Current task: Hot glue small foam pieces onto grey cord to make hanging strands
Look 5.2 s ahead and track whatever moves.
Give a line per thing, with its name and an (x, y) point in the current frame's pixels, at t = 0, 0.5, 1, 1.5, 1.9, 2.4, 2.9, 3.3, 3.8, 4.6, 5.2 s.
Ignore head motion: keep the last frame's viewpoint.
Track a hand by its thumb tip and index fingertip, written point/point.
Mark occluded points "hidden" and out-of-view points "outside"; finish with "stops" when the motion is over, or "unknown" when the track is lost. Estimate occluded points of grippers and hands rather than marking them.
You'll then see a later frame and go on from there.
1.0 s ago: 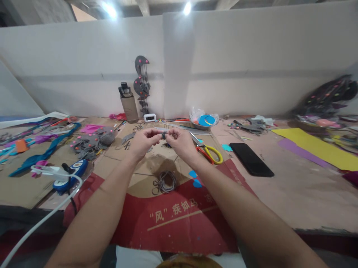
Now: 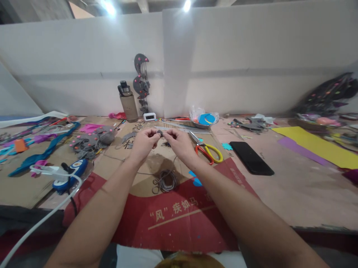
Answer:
blue hot glue gun: (167, 144) (167, 144) (167, 144) (167, 144) (180, 145) (182, 132) (180, 128) (175, 130) (176, 131) (179, 128) (173, 145)
small grey foam piece: (160, 132) (163, 134) (160, 132) (153, 127) (138, 118) (145, 122) (152, 124) stops
left hand: (161, 134)/(160, 136) (164, 135)/(163, 136) (160, 134)/(158, 137) (154, 127)/(152, 129) (140, 119)/(138, 119) (147, 124)/(144, 126) (154, 127)/(150, 128) stops
right hand: (164, 133)/(164, 139) (167, 133)/(168, 137) (165, 134)/(163, 133) (159, 140)/(156, 141) (178, 131)/(179, 134) (182, 142)/(182, 140) (175, 141)/(174, 137) (173, 143)/(172, 135) (174, 142)/(172, 138) (174, 142)/(175, 133) (176, 139)/(181, 141)

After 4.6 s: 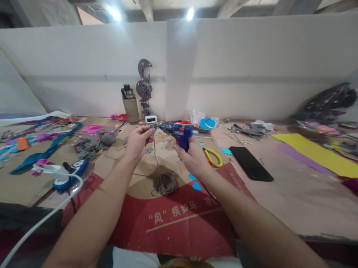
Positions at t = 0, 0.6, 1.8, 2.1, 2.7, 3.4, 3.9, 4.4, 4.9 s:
blue hot glue gun: (180, 132) (174, 147) (167, 148) stops
small grey foam piece: (154, 127) (155, 127) (163, 131) (163, 131) (163, 131) (161, 133) (162, 134) (163, 137) (164, 139)
left hand: (156, 130)/(152, 131) (156, 131)/(154, 130) (164, 133)/(162, 133) (164, 133)/(162, 133) (164, 133)/(164, 133) (161, 134)/(161, 135) (161, 135)/(161, 136) (162, 138)/(165, 139) (165, 140)/(162, 143)
right hand: (175, 145)/(176, 136) (177, 142)/(182, 144) (166, 131)/(165, 135) (166, 130)/(166, 136) (167, 130)/(166, 137) (164, 132)/(165, 139) (163, 134)/(165, 138) (168, 135)/(168, 138) (166, 137)/(167, 142)

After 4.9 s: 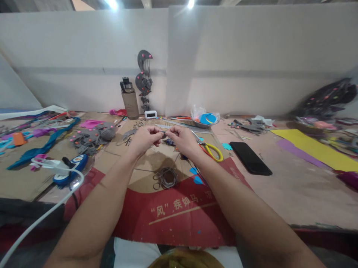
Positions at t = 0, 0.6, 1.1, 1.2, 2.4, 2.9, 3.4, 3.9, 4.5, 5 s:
blue hot glue gun: (169, 142) (169, 142) (169, 142) (169, 142) (169, 142) (169, 142) (177, 143) (177, 127) stops
small grey foam piece: (165, 134) (166, 136) (165, 135) (164, 134) (120, 114) (118, 116) (138, 117) (150, 122) (153, 121) (154, 120)
left hand: (166, 135)/(163, 138) (167, 136)/(165, 139) (165, 137)/(164, 138) (164, 136)/(164, 135) (122, 115)/(119, 117) (121, 113)/(119, 117) (139, 118)/(138, 119) (151, 123)/(149, 126) (155, 123)/(153, 125) (154, 123)/(152, 123)
right hand: (167, 132)/(168, 137) (169, 135)/(168, 138) (168, 133)/(166, 131) (168, 133)/(167, 129) (155, 138)/(152, 141) (154, 153)/(155, 162) (179, 148)/(181, 147) (173, 138)/(172, 132) stops

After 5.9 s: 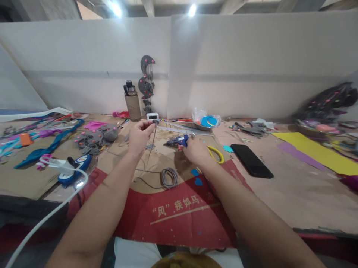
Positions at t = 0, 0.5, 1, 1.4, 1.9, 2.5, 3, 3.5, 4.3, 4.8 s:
blue hot glue gun: (179, 141) (175, 142) (167, 143) stops
small grey foam piece: (155, 123) (158, 124) (161, 125) (162, 125) (161, 125) (160, 128) (161, 130) (163, 132) (162, 133) (165, 136)
left hand: (156, 124)/(154, 124) (157, 127)/(155, 127) (161, 127)/(160, 127) (161, 127)/(161, 128) (161, 127)/(161, 128) (159, 128)/(158, 131) (161, 130)/(159, 133) (161, 132)/(162, 132) (159, 134)/(159, 136) (164, 135)/(163, 138)
right hand: (182, 144)/(185, 143) (158, 130)/(166, 126) (165, 127)/(165, 129) (164, 127)/(164, 131) (163, 127)/(163, 133) (163, 129)/(164, 135) (163, 130)/(163, 133) (167, 132)/(167, 135) (165, 133)/(164, 134) (169, 133)/(168, 135)

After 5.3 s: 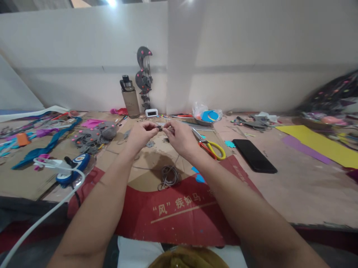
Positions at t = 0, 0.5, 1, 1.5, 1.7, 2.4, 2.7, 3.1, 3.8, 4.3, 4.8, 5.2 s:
blue hot glue gun: (167, 140) (167, 140) (167, 140) (173, 141) (177, 141) (186, 117) (178, 121) (175, 123) (175, 122) (181, 123) (163, 140) (163, 140)
small grey foam piece: (161, 128) (159, 121) (156, 119) (134, 107) (140, 109) (148, 117) (151, 117) (152, 118) (152, 118) (148, 116) (151, 117) (155, 118)
left hand: (160, 130)/(159, 131) (159, 124)/(158, 125) (158, 122)/(156, 123) (137, 110)/(136, 114) (142, 114)/(141, 115) (149, 119)/(149, 122) (152, 119)/(151, 124) (154, 120)/(153, 124) (154, 121)/(154, 123) (150, 119)/(149, 122) (152, 120)/(152, 119) (154, 122)/(154, 120)
right hand: (165, 129)/(164, 129) (163, 130)/(160, 134) (162, 127)/(161, 131) (178, 136)/(183, 139) (182, 148)/(184, 143) (182, 129)/(182, 121) (177, 137)/(174, 132) (176, 138)/(172, 134) (176, 138)/(172, 134) (180, 136)/(177, 134) (170, 130)/(174, 131) (157, 124)/(161, 122)

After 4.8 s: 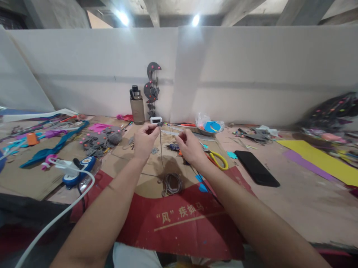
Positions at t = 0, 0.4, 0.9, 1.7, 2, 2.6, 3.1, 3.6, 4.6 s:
small grey foam piece: (159, 124) (163, 126) (167, 128) (168, 128) (168, 129) (168, 130) (167, 130) (168, 130) (169, 133)
left hand: (160, 128)/(160, 126) (162, 129)/(162, 127) (166, 131)/(166, 129) (168, 130)/(167, 131) (167, 130)/(166, 131) (169, 132)/(168, 132) (166, 130)/(166, 131) (167, 132)/(166, 132) (170, 135)/(168, 136)
right hand: (176, 137)/(180, 139) (165, 132)/(169, 130) (172, 129)/(170, 132) (172, 129)/(170, 133) (171, 131)/(170, 133) (170, 131)/(169, 133) (169, 134)/(167, 137) (170, 132)/(170, 136) (171, 134)/(172, 137)

